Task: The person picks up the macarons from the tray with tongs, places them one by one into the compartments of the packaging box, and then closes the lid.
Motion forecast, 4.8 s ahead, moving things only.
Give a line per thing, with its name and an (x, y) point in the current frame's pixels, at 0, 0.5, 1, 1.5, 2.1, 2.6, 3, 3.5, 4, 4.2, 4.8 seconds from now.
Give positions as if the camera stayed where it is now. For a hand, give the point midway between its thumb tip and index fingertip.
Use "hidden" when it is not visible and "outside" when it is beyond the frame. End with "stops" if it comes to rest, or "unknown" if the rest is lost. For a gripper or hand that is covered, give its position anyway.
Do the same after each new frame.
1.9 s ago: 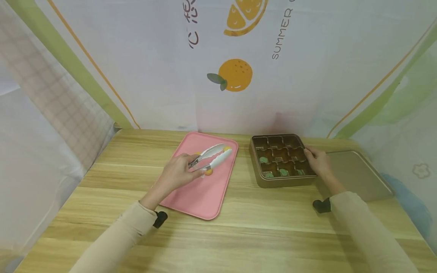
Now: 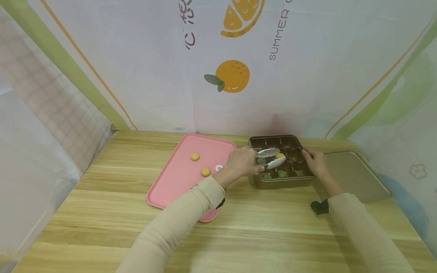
white-tipped metal tongs: (257, 161) (257, 161) (248, 166) (215, 177) (179, 185) (175, 187) (175, 186) (176, 186) (175, 185) (172, 186) (165, 190)
yellow macaron: (206, 172) (206, 172) (206, 172) (206, 172) (206, 172) (206, 172) (206, 172) (206, 172) (199, 176) stops
left hand: (254, 168) (254, 168) (249, 167) (219, 177) (183, 183) (178, 185) (179, 187) (179, 185) (178, 185) (175, 186) (168, 191)

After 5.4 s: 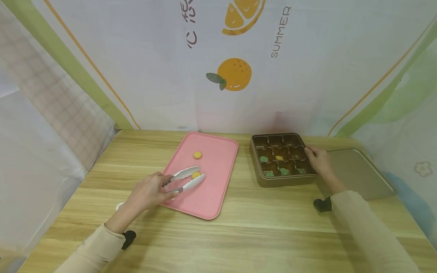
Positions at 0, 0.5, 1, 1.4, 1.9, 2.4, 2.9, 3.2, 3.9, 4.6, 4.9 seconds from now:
white-tipped metal tongs: (168, 187) (162, 189) (162, 189) (163, 188) (164, 186) (171, 175) (209, 163) (230, 160) (265, 155) (273, 156) (276, 156)
yellow macaron: (196, 175) (196, 176) (196, 176) (196, 176) (197, 172) (204, 158) (243, 147) (262, 145) (294, 145) (299, 151) (299, 152)
left hand: (171, 186) (164, 187) (164, 188) (166, 187) (166, 185) (175, 173) (213, 161) (233, 159) (266, 153) (274, 157) (274, 162)

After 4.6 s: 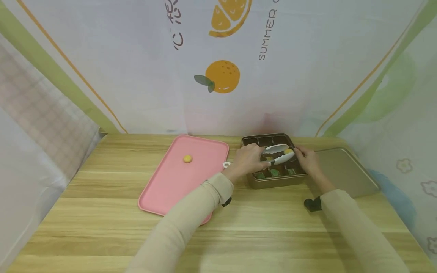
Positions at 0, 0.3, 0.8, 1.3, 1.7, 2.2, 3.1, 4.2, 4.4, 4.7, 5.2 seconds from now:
white-tipped metal tongs: (264, 158) (266, 158) (266, 159) (257, 159) (227, 163) (194, 169) (161, 173) stops
left hand: (264, 158) (264, 163) (263, 164) (256, 159) (231, 163) (196, 168) (162, 170) stops

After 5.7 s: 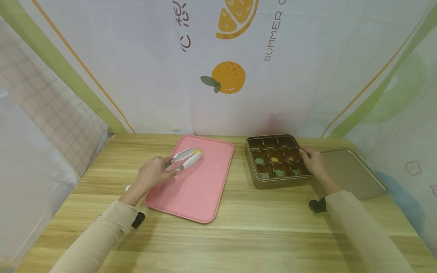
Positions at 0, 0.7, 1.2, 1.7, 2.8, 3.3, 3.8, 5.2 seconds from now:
white-tipped metal tongs: (171, 166) (188, 159) (210, 152) (228, 148) (239, 147) (240, 147) (239, 147) (149, 160)
yellow macaron: (196, 152) (214, 144) (236, 138) (253, 137) (259, 143) (259, 143) (256, 149) (256, 149)
left hand: (172, 165) (189, 159) (213, 152) (230, 150) (237, 152) (238, 152) (236, 153) (151, 156)

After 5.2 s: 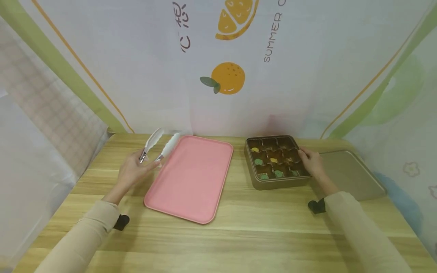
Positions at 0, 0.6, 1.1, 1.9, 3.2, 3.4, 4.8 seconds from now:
white-tipped metal tongs: (148, 160) (119, 172) (117, 174) stops
left hand: (150, 157) (118, 169) (115, 172) (116, 175) (298, 181) (305, 185) (324, 187)
right hand: (297, 148) (297, 148) (297, 148) (300, 148) (371, 168) (372, 170) (371, 174)

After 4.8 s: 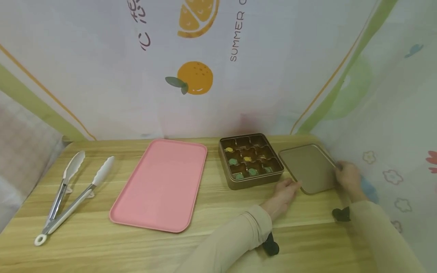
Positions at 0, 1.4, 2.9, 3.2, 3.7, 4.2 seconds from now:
gold square tin lid: (309, 168) (315, 173) (311, 152) (304, 148) (291, 142) (278, 154)
left hand: (295, 182) (297, 183) (286, 173) (275, 167) (255, 159) (235, 152)
right hand: (336, 166) (338, 175) (338, 151) (332, 145) (318, 142) (298, 147)

